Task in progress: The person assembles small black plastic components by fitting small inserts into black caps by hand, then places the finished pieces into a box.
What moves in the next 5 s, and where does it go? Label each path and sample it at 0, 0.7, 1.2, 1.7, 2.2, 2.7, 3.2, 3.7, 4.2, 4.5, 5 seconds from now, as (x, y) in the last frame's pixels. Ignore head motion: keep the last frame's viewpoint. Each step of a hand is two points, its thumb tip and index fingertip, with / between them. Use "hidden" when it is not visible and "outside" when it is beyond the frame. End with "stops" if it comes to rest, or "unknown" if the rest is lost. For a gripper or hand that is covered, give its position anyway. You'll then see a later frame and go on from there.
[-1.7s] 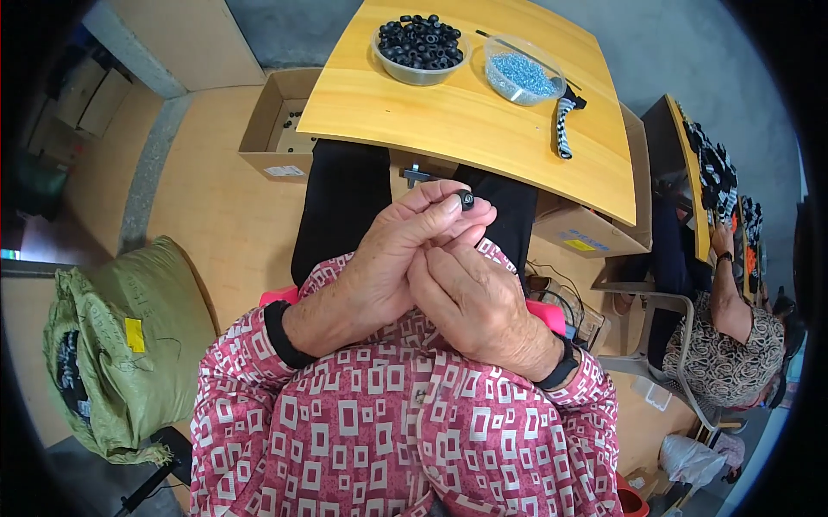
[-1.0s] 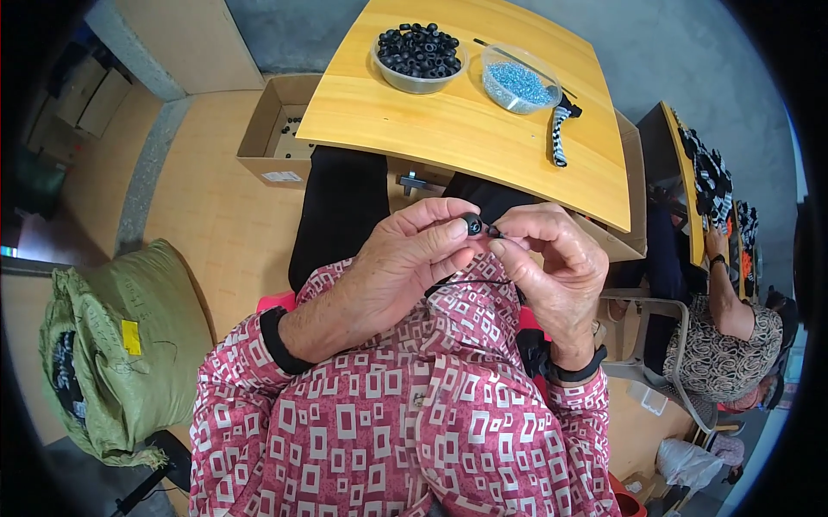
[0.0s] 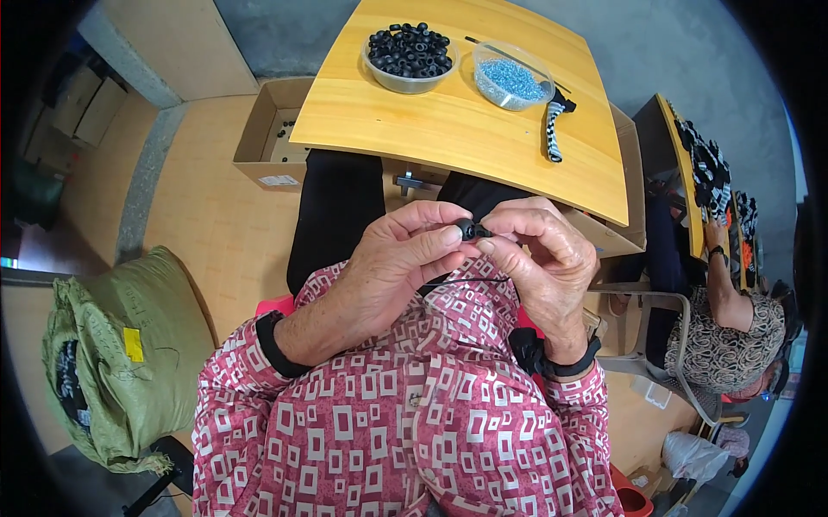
black plastic cap: (464, 229) (483, 230) (476, 238) (467, 246) (463, 252) (454, 263) (448, 263) (447, 261) (448, 262) (450, 273) (448, 281)
small black plastic insert: (481, 231) (502, 236) (488, 242) hidden hidden hidden hidden hidden hidden hidden hidden
left hand: (450, 230)/(462, 211) (465, 229)/(479, 211) (465, 238)/(474, 227) (458, 248)/(464, 232) (455, 260)/(461, 241) (446, 266)/(451, 252) (439, 264)/(443, 250) (437, 264)/(441, 252) (440, 268)/(444, 254) (439, 275)/(445, 262) (439, 285)/(448, 260)
right hand: (485, 246)/(492, 224) (501, 248)/(513, 229) (491, 253)/(501, 240) (480, 262)/(484, 254) (480, 275)/(480, 254) (473, 283)/(471, 256) (458, 284)/(462, 263) (451, 276)/(458, 259) (458, 277)/(470, 272) (455, 286)/(468, 282) (454, 305)/(463, 289)

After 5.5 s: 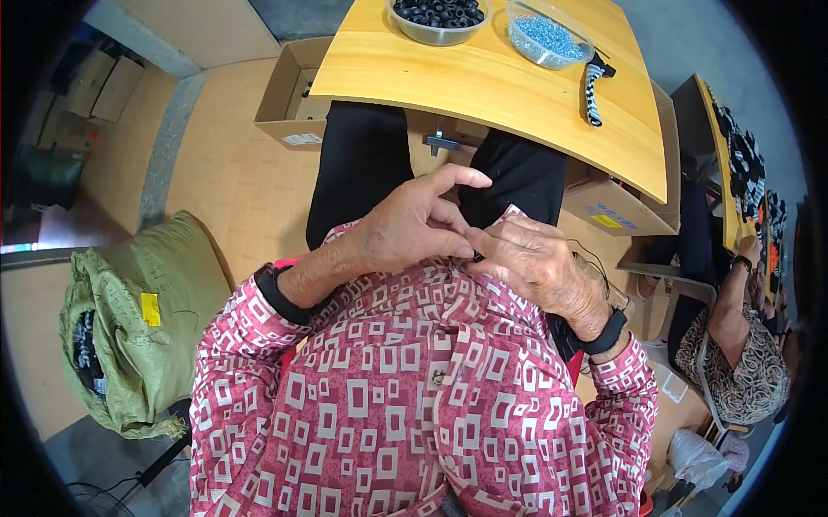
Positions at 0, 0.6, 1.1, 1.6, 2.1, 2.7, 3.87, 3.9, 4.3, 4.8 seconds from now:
black plastic cap: (476, 255) (477, 256) (475, 261) (483, 254) (484, 264) (483, 260) (493, 211) (493, 210) (503, 205) (517, 228)
small black plastic insert: hidden hidden hidden hidden hidden hidden (502, 225) (502, 224) (513, 218) (520, 238)
left hand: (466, 251)/(485, 188) (469, 251)/(484, 190) (470, 255)/(486, 197) (479, 247)/(488, 201) (478, 255)/(483, 216) (480, 249)/(483, 220) (481, 212)/(495, 195) (481, 213)/(495, 194) (488, 213)/(499, 191) (503, 225)/(516, 199)
right hand: (474, 274)/(473, 241) (478, 270)/(482, 241) (470, 272)/(482, 253) (471, 269)/(488, 243) (467, 274)/(486, 253) (468, 279)/(485, 249) (492, 238)/(515, 227) (492, 238)/(514, 227) (503, 231)/(523, 220) (516, 249)/(537, 225)

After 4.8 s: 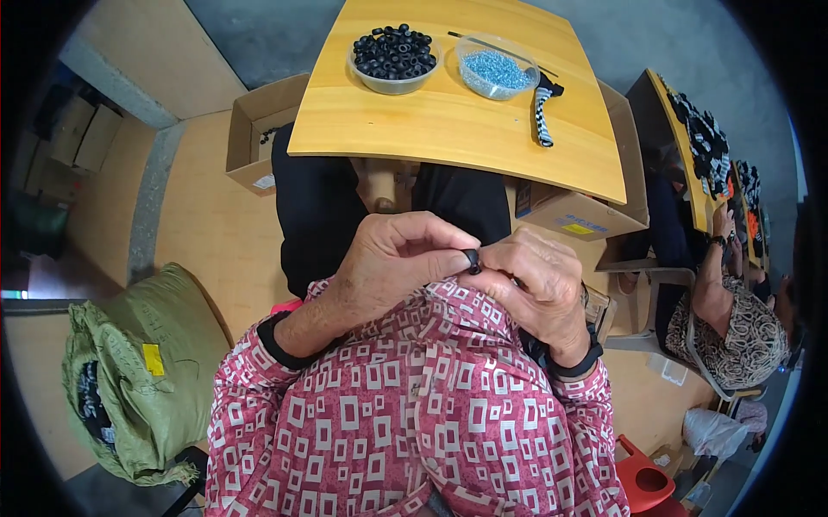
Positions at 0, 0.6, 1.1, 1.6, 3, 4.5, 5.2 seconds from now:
black plastic cap: (471, 261) (486, 252) (476, 212) (486, 210) (524, 232) (267, 127) (479, 165)
small black plastic insert: (475, 269) (477, 239) (478, 214) (489, 212) (527, 233) hidden hidden
left hand: (459, 260)/(468, 236) (481, 251)/(481, 194) (467, 221)/(475, 194) (480, 223)/(490, 195) (498, 239)/(516, 184) (260, 122)/(263, 115) (464, 164)/(468, 129)
right hand: (473, 279)/(488, 256) (481, 270)/(490, 242) (476, 227)/(492, 210) (489, 223)/(503, 210) (508, 248)/(529, 205) (526, 177)/(526, 155) (471, 194)/(478, 140)

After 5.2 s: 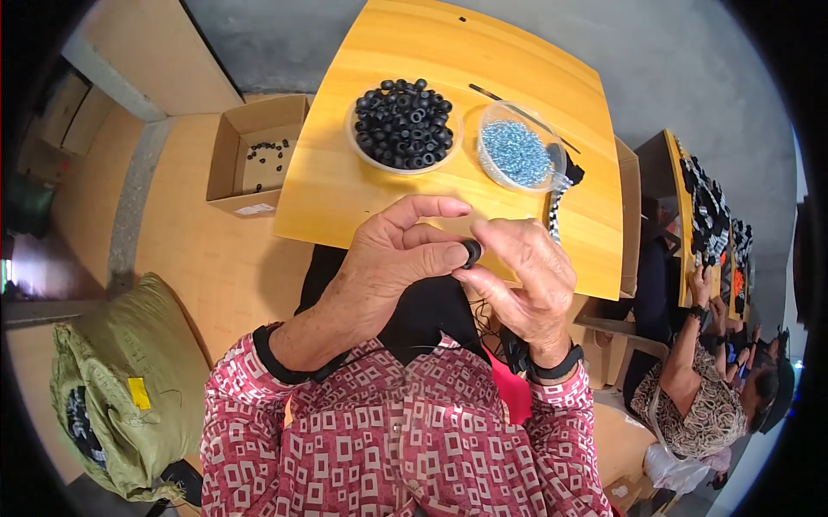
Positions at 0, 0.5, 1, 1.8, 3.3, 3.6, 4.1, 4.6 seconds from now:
black plastic cap: (470, 252) (498, 263) (529, 269) (528, 259) (505, 245) (502, 251) (514, 264) (506, 250)
small black plastic insert: hidden (501, 266) (531, 271) (529, 262) hidden hidden hidden hidden
left hand: (456, 253)/(462, 207) (483, 264)/(489, 207) (502, 263)/(515, 218) (515, 258)/(524, 213) (490, 252)/(497, 241) (489, 253)/(498, 238) (503, 259)/(507, 197) (494, 247)/(502, 202)
right hand: (458, 275)/(473, 233) (480, 277)/(498, 236) (503, 279)/(522, 241) (509, 271)/(527, 234) (508, 260)/(522, 248) (502, 263)/(519, 248) (504, 273)/(520, 247) (495, 261)/(512, 234)

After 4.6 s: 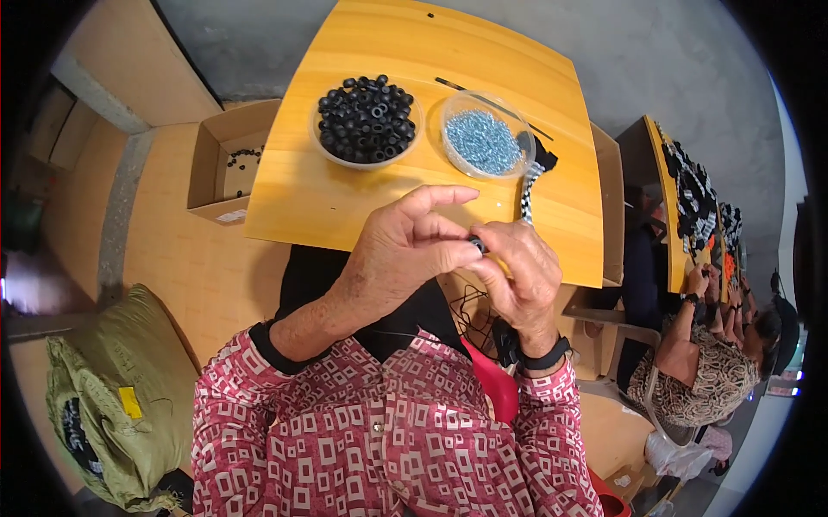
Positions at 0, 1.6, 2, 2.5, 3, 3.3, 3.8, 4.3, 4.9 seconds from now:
black plastic cap: (476, 246) (280, 210) hidden hidden hidden hidden hidden hidden hidden
left hand: (462, 243)/(469, 197) (276, 217)/(277, 212) (260, 212)/(256, 193) (227, 194)/(230, 182) (261, 185)/(268, 172) (311, 200)/(321, 191) (334, 209)/(342, 203) (315, 179)/(326, 166) (309, 190)/(316, 180)
right hand: (465, 257)/(480, 228) (456, 249)/(452, 220) (429, 349)/(404, 342) (425, 205)/(420, 199) (495, 102)/(494, 103) (429, 106)/(432, 103) (364, 107)/(368, 98) (336, 187)/(317, 157) (415, 66)/(420, 61)

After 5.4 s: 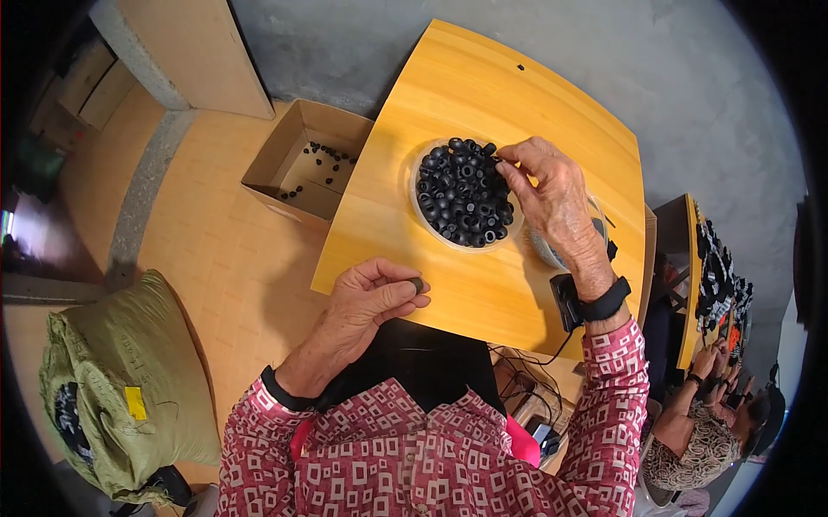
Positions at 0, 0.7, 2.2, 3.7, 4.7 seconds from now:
black plastic cap: (417, 284) (417, 280) (511, 283) stops
left hand: (408, 282)/(412, 272) (406, 279)/(415, 269) (503, 283)/(511, 269) (505, 288)/(511, 274) (503, 289)/(509, 276)
right hand: (508, 169)/(507, 159) (527, 180)/(514, 169) (544, 227)/(538, 213) (573, 210)/(569, 202) (587, 211)/(578, 215)

